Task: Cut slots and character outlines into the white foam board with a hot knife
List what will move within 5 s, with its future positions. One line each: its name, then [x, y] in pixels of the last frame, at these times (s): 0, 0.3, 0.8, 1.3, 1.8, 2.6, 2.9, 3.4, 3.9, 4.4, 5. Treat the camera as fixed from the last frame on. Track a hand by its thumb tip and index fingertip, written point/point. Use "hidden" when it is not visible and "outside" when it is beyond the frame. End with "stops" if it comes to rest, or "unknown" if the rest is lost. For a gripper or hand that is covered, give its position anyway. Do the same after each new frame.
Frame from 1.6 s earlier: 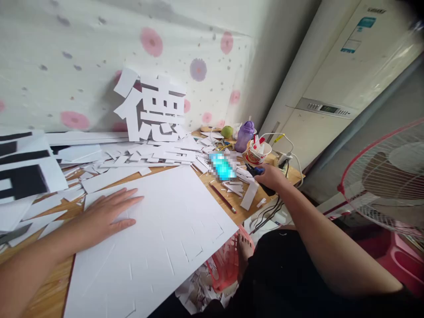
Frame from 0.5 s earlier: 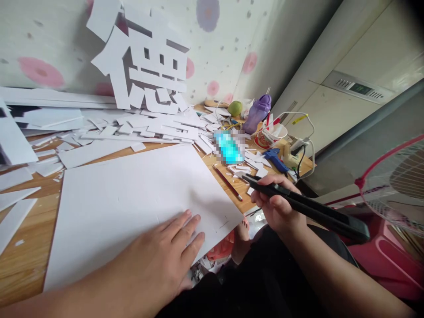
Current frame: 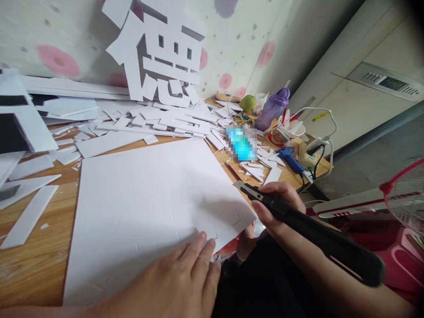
black pen-shaped cutting knife: [305, 226] [302, 228] [283, 211] [264, 203] [263, 203] [262, 200] [261, 205] [264, 214] [273, 225] [287, 239] [313, 267]
left hand: [210, 297]/[217, 261] [202, 311]/[224, 287] [204, 260]/[211, 219] [206, 267]/[211, 221] [205, 265]/[210, 221] [204, 264]/[211, 220] [203, 266]/[210, 222] [202, 261]/[209, 219] [199, 260]/[207, 220] [199, 256]/[207, 219] [201, 256]/[206, 219]
right hand: [251, 200]/[261, 193] [255, 206]/[259, 188] [240, 196]/[241, 184] [232, 197]/[231, 184] [232, 196]/[231, 183] [231, 195]/[227, 184] [234, 197]/[229, 187] [237, 204]/[230, 193] [242, 213]/[235, 200] [250, 227]/[243, 210] [268, 248]/[259, 229]

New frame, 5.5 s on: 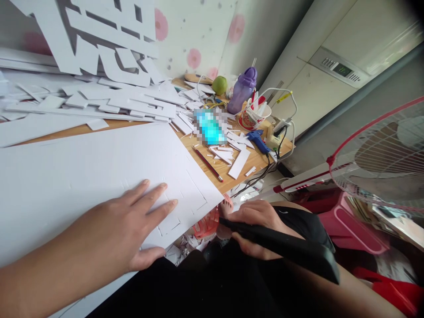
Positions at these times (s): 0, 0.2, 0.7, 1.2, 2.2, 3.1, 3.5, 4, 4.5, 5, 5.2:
black pen-shaped cutting knife: [275, 242] [286, 220] [252, 233] [248, 240] [251, 270] [253, 204] [236, 179] stops
left hand: [167, 245]/[172, 207] [161, 240]/[172, 208] [153, 250]/[177, 216] [151, 251]/[180, 215] [158, 245]/[179, 215] [153, 249]/[177, 217] [151, 248]/[178, 216] [152, 246]/[178, 215] [154, 247]/[179, 215] [158, 252]/[180, 216] [158, 254]/[180, 216]
right hand: [236, 233]/[227, 225] [234, 224]/[234, 208] [205, 226]/[206, 211] [205, 226]/[202, 214] [209, 243]/[201, 231] [234, 224]/[219, 196] [205, 188]/[212, 192] [203, 191]/[211, 193] [199, 196]/[209, 197] [201, 192]/[211, 193] [201, 191]/[211, 193]

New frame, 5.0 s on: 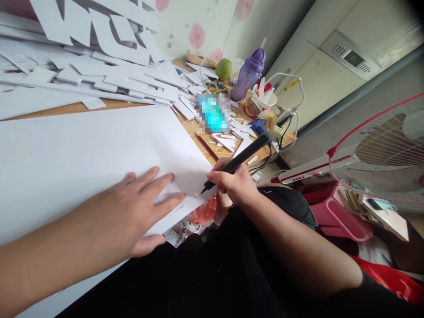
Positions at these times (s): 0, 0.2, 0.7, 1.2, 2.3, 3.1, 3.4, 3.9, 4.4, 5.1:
black pen-shaped cutting knife: [235, 163] [236, 163] [235, 165] [234, 162] [236, 160] [241, 155] [241, 155] [244, 156] [239, 166] [235, 165]
right hand: [204, 175]/[213, 178] [204, 174]/[213, 178] [201, 179]/[212, 181] [204, 172]/[215, 177] [207, 173]/[215, 176] [214, 167]/[222, 170] [217, 165]/[223, 166] [221, 163]/[227, 166] [206, 176]/[215, 179] [203, 176]/[213, 180]

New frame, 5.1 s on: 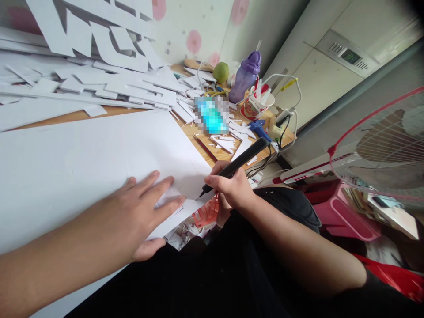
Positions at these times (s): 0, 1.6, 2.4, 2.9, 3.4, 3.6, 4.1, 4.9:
black pen-shaped cutting knife: [234, 166] [235, 166] [275, 197] [232, 214] [235, 229] [236, 236] [233, 153] [203, 157]
large white foam board with slots: [92, 193] [92, 193] [92, 193] [99, 195] [104, 195] [96, 197] [98, 200] [81, 202]
left hand: [158, 233]/[181, 202] [155, 234]/[180, 202] [152, 228]/[179, 203] [154, 238]/[182, 212] [136, 272]/[181, 218] [138, 271]/[178, 213] [146, 265]/[170, 215] [157, 244]/[173, 222]
right hand: [202, 178]/[213, 182] [203, 177]/[214, 181] [234, 185]/[234, 160] [213, 201]/[229, 190] unknown

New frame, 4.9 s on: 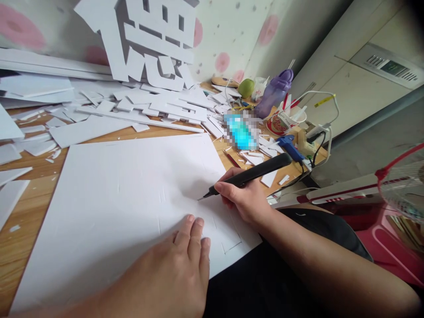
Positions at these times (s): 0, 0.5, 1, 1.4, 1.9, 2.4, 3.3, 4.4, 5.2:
black pen-shaped cutting knife: [246, 177] [248, 174] [283, 162] [268, 166] [247, 174] [245, 175] [244, 172] [261, 168] [246, 174]
left hand: [196, 265]/[208, 240] [193, 274]/[209, 245] [193, 275]/[208, 248] [197, 270]/[207, 247] [196, 271]/[207, 246] [191, 273]/[208, 246] [190, 269]/[196, 222] [191, 266]/[196, 226] [196, 273]/[197, 221]
right hand: [211, 184]/[221, 189] [215, 179]/[223, 187] [261, 155]/[265, 169] [241, 167]/[248, 176] [215, 180]/[223, 189] [210, 184]/[221, 190] [210, 183]/[222, 187] [231, 176]/[243, 180] [211, 182]/[222, 187]

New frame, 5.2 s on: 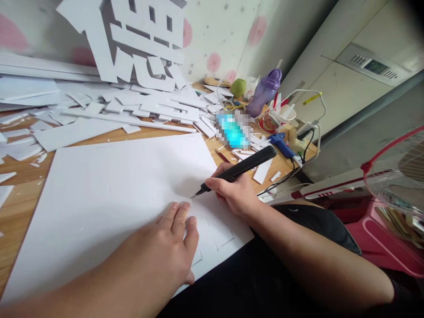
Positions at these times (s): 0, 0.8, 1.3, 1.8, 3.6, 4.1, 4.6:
black pen-shaped cutting knife: [235, 171] [235, 171] [235, 172] [239, 171] [335, 165] [356, 180] [379, 196]
right hand: [201, 181]/[213, 185] [202, 182]/[213, 186] [200, 185]/[211, 188] [205, 181]/[217, 185] [307, 148]/[308, 162] unknown

